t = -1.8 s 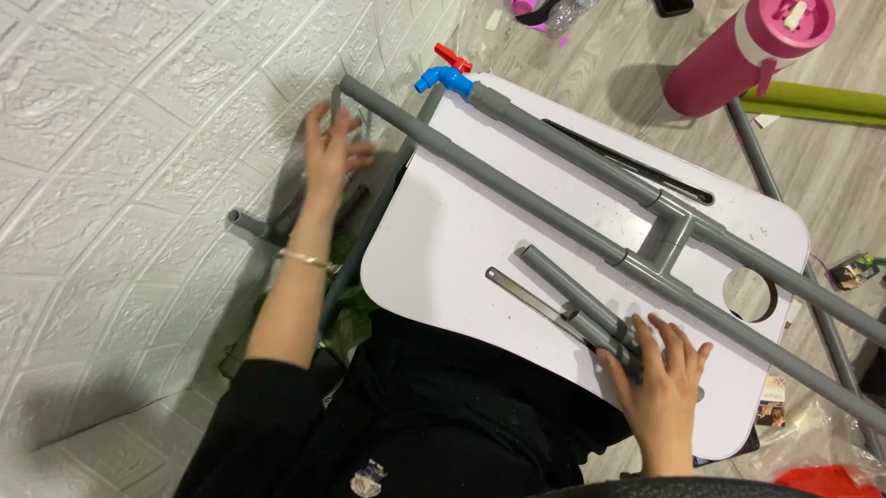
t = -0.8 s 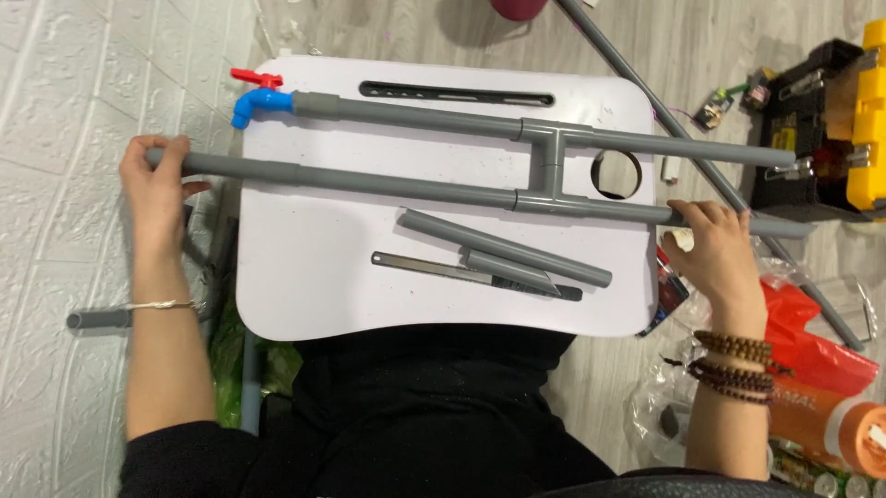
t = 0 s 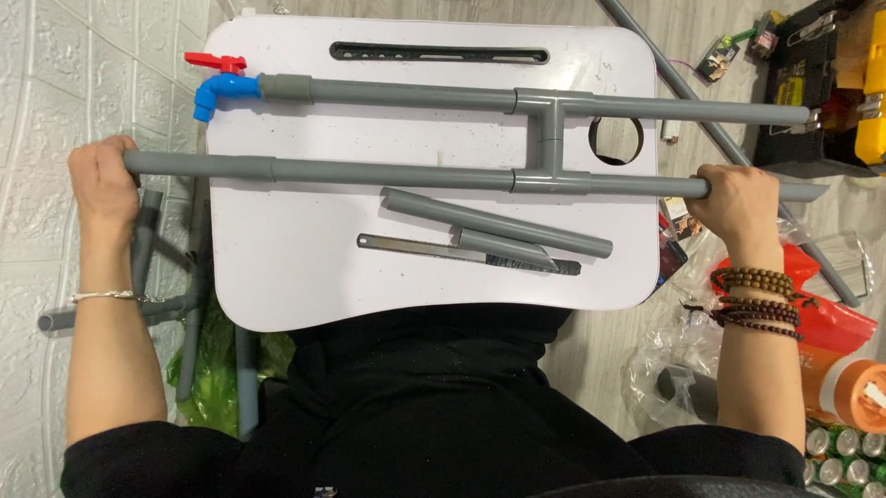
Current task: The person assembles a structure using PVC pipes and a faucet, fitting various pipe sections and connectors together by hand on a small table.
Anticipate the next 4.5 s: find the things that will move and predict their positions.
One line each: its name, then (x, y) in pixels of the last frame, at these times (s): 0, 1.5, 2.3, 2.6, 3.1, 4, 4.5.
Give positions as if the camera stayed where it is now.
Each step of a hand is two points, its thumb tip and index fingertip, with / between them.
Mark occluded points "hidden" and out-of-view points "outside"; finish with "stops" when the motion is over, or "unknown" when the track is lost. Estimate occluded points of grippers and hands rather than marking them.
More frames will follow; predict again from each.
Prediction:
small gray PVC end cap: (122, 162) (165, 148) stops
gray PVC pipe section with socket end: (201, 165) (238, 153) stops
gold ring: hidden (326, 359) (331, 329) stops
left hand: (115, 146)/(127, 176) (365, 367)/(374, 353) (352, 347)/(376, 326) stops
right hand: (699, 191)/(706, 194) (487, 359)/(480, 332) (503, 331)/(493, 306) (501, 325)/(495, 305) (503, 315)/(498, 303) stops

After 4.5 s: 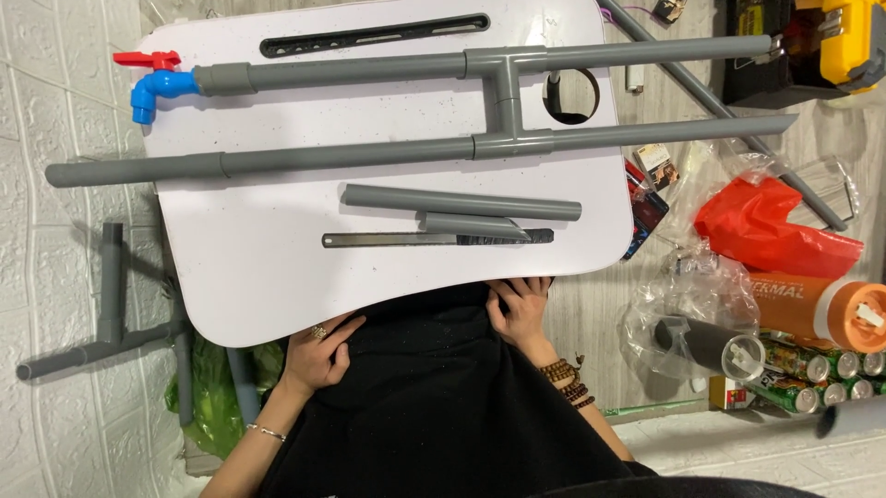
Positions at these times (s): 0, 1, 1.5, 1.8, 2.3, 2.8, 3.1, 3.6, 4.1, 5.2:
H-shaped gray PVC pipe assembly with blue faucet: (503, 102) (503, 102) (494, 107) (489, 106) (471, 124) (469, 125) (469, 125) (469, 125) (469, 121) (474, 108)
plain gray PVC pipe piece: (461, 202) (461, 202) (461, 202) (461, 202) (461, 202) (461, 202) (461, 202) (461, 202) (461, 202) (418, 205)
short gray PVC pipe with angled cut: (473, 225) (473, 225) (482, 224) (487, 224) (500, 216) (499, 219) (491, 225) stops
gold ring: (318, 331) (325, 304) (316, 129) (305, 118) (271, 122) (324, 181) (356, 217) (410, 277) (291, 157) (318, 185)
left hand: (344, 344)/(366, 319) (380, 320)/(380, 323) (363, 168)/(359, 145) (355, 159)/(351, 137) (338, 163)/(333, 138) (643, 449)/(619, 437) (594, 368)/(578, 383) (450, 327)/(461, 303) (359, 191)/(351, 144) (371, 221)/(364, 195)
right hand: (490, 290)/(485, 284) (502, 254)/(507, 228) (517, 242)/(512, 221) (529, 242)/(527, 222) (534, 218)/(535, 208) (548, 204)/(544, 215) (566, 200)/(550, 213) (592, 207)/(581, 198) (605, 177)/(603, 163) (549, 97)/(567, 76)

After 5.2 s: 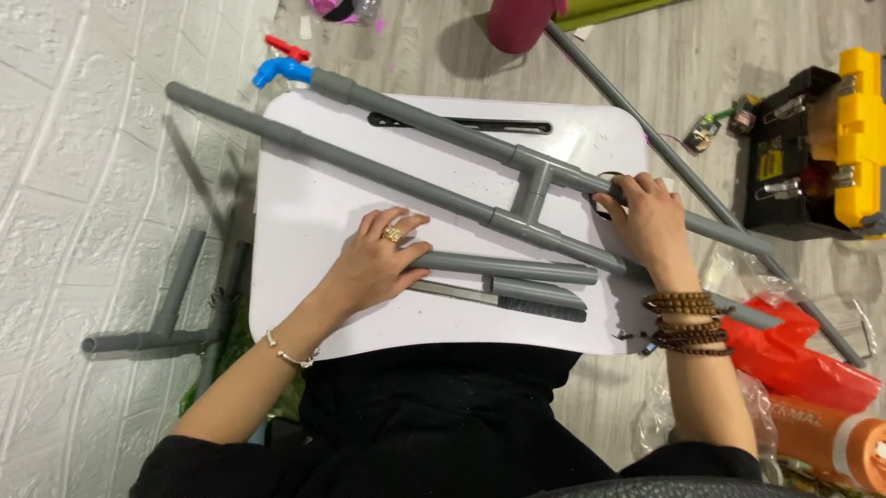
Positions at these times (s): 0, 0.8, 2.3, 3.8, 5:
H-shaped gray PVC pipe assembly with blue faucet: (530, 195) (540, 174) (544, 175) (590, 200) (632, 224)
plain gray PVC pipe piece: (485, 266) (449, 284) (435, 261) (442, 282) (456, 278)
short gray PVC pipe with angled cut: (536, 292) (536, 292) hidden hidden (527, 273)
gray PVC pipe section with socket end: (242, 119) (242, 119) hidden hidden (343, 195)
gold ring: (392, 234) (360, 252) (335, 240) (345, 260) (302, 169)
left hand: (429, 272)/(428, 249) (393, 281)/(405, 261) (380, 260)/(391, 241) (387, 282)/(394, 261) (352, 211)/(343, 182)
right hand: (598, 198)/(615, 184) (591, 216)/(610, 209) (471, 349)/(478, 343) (646, 235)/(653, 220) (493, 289)/(487, 255)

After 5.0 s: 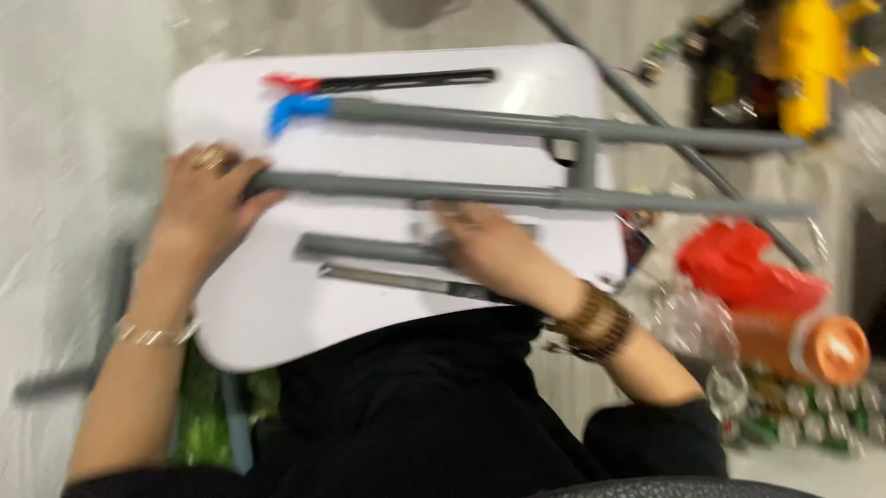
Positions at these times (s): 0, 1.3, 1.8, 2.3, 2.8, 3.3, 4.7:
H-shaped gray PVC pipe assembly with blue faucet: (583, 163) (550, 151) (563, 162) (563, 165) (570, 166) (576, 172) (539, 194)
short gray PVC pipe with angled cut: (478, 235) (413, 266) stops
small gray PVC end cap: hidden hidden (206, 261) (253, 155) (298, 142) (335, 133) (335, 133)
gray PVC pipe section with socket end: (270, 181) (293, 237) (303, 256) (286, 256) (298, 260) (252, 280) (216, 249)
gold ring: (210, 159) hidden hidden (205, 115) (312, 114) (288, 236) (288, 204)
left hand: (281, 197)/(265, 166) (273, 251)/(224, 256) (272, 277)/(232, 259) (253, 151)/(263, 132) (368, 161)/(352, 129) (308, 281)/(309, 257) (288, 228)/(294, 244)
right hand: (449, 256)/(437, 221) (391, 234)/(393, 212) (399, 250)/(400, 230) (370, 259)/(391, 227) (372, 260)/(393, 229) (380, 259)/(382, 239) (386, 278)/(394, 268)

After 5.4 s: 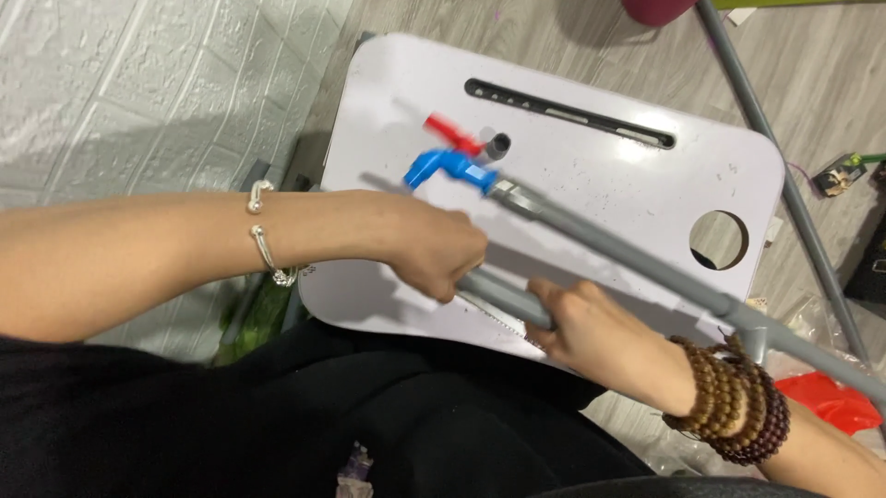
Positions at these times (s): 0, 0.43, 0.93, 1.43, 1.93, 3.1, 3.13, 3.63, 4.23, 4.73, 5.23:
H-shaped gray PVC pipe assembly with blue faucet: (741, 346) (755, 338) (699, 308) (699, 308) (699, 308) (699, 308) (699, 308) (699, 308) (699, 308) (711, 311) (722, 328)
small gray PVC end cap: (497, 145) (497, 145) (497, 145) (497, 145) (497, 145) (510, 87) (509, 89) (528, 124) (549, 161) stops
gray PVC pipe section with socket end: (401, 242) (401, 236) (402, 229) (402, 222) (402, 222) (402, 222) (402, 222) (402, 222) (402, 221) (398, 221) (413, 197)
gold ring: (437, 191) (436, 160) (450, 277) (515, 388) (504, 448) (672, 138) (670, 138) (598, 98) (471, 84) (478, 90) (478, 90)
left hand: (440, 289)/(456, 273) (316, 90)/(520, 88) (277, 212)/(531, 147) (387, 340)/(594, 343) (401, 458)/outside (504, 97)/(511, 79) (499, 95)/(512, 82) (517, 166)/(532, 162) (408, 224)/(418, 202) (414, 239)/(420, 221) (475, 179)/(424, 203)
right hand: (528, 342)/(531, 316) (562, 278)/(572, 273) (533, 256)/(523, 246) (501, 378)/(512, 348) (493, 467)/(495, 431) (672, 147)/(667, 127) (673, 148)/(668, 127) (595, 105)/(595, 92) (479, 92)/(476, 83) (511, 284)/(520, 259) (590, 340)/(590, 310)

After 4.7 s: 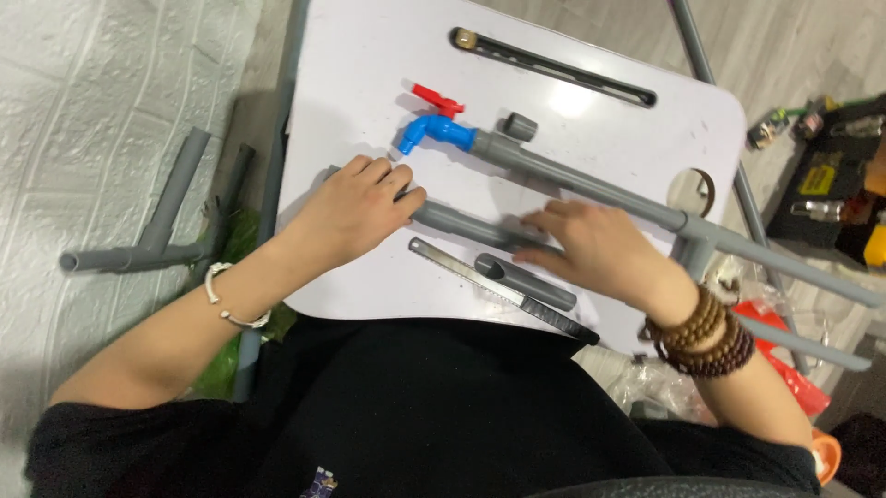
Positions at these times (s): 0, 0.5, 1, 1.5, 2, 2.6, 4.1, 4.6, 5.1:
H-shaped gray PVC pipe assembly with blue faucet: (688, 263) (711, 281) (732, 354) (693, 404) (799, 434) (792, 309) (699, 239) (679, 228) (671, 222)
short gray PVC pipe with angled cut: (526, 282) (526, 282) (526, 282) (526, 282) (526, 282) (526, 282) (525, 283) (507, 265) (498, 259)
gray PVC pipe section with socket end: (381, 198) (437, 179) (541, 223) (487, 298) (419, 224) (441, 165) (451, 205) stops
left hand: (405, 217)/(410, 198) (510, 154)/(451, 184) (657, 199)/(534, 229) (537, 256)/(493, 288) (415, 233)/(396, 230) (456, 199)/(452, 166) (508, 289)/(517, 269) (486, 275)/(495, 254) (474, 271)/(488, 250)
right hand: (519, 258)/(523, 231) (608, 309)/(602, 278) (646, 402)/(664, 384) (621, 439)/(600, 422) (633, 406)/(632, 399) (637, 270)/(638, 277) (522, 213)/(553, 192) (499, 195)/(508, 170) (675, 273)/(673, 255)

